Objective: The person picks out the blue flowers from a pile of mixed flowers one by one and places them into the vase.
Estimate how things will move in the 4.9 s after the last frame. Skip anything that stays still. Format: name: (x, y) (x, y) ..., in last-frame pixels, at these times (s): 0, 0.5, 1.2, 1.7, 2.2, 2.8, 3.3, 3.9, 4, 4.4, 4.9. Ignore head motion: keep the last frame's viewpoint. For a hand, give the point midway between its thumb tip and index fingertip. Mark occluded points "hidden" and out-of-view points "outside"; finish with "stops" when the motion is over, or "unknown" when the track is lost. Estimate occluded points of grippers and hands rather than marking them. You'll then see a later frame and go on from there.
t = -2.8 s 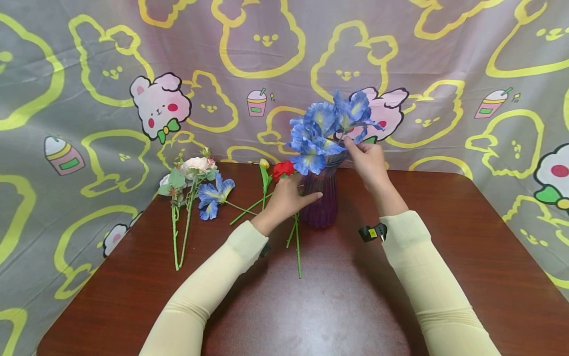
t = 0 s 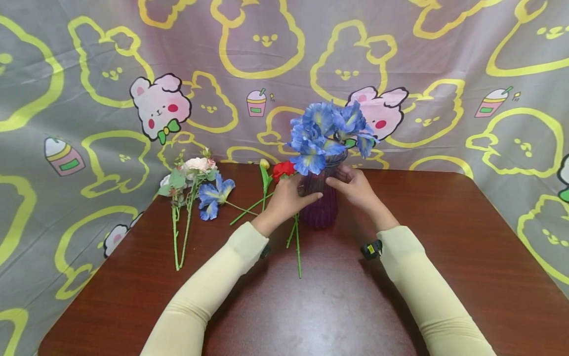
blue iris flower: (217, 198) (217, 198) (217, 198) (217, 198) (217, 198) (218, 197) (218, 197) (234, 186) (238, 184) (239, 182) (242, 179)
left hand: (317, 183) (316, 185) (296, 179) (274, 193) (260, 212) (257, 215) (255, 217) (252, 217) (252, 217) (250, 215) (248, 212)

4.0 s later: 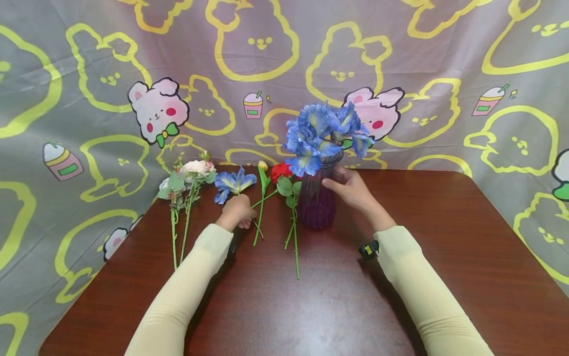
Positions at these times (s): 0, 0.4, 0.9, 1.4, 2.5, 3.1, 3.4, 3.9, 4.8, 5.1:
blue iris flower: (236, 186) (237, 184) (240, 181) (240, 180) (245, 156) (252, 141) (253, 133) (254, 121) (300, 127) (320, 136)
left hand: (250, 219) (248, 216) (246, 214) (243, 215) (251, 200) (260, 189) (263, 183) (269, 174) (298, 186) (308, 192)

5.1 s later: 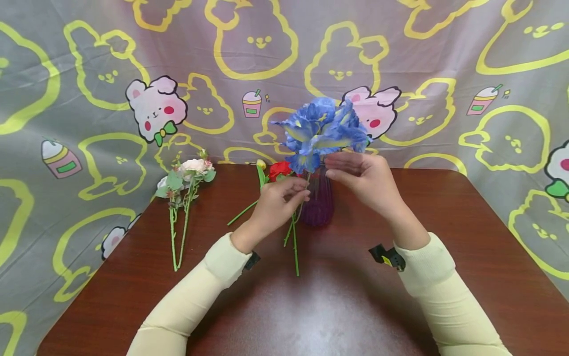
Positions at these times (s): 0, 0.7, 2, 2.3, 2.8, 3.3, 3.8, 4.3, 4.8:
blue iris flower: (320, 133) (346, 141) (364, 136) (374, 131) (399, 111) (438, 89) (468, 65) (455, 70) (421, 87)
left hand: (308, 190) (324, 196) (321, 192) (313, 187) (305, 184) (313, 178) stops
right hand: (326, 166) (325, 172) (339, 165) (346, 159) (364, 142) (390, 122) (410, 99) (400, 100) (378, 113)

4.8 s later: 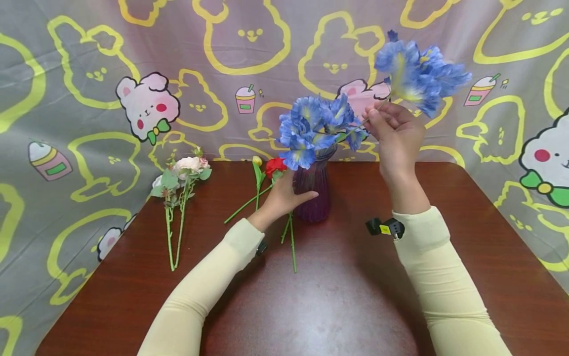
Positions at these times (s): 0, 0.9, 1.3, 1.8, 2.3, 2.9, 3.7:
blue iris flower: (416, 79) (387, 104) (373, 113) (363, 119) (356, 124) (350, 128) hidden
right hand: (372, 107) (352, 125) (347, 128) (341, 137) stops

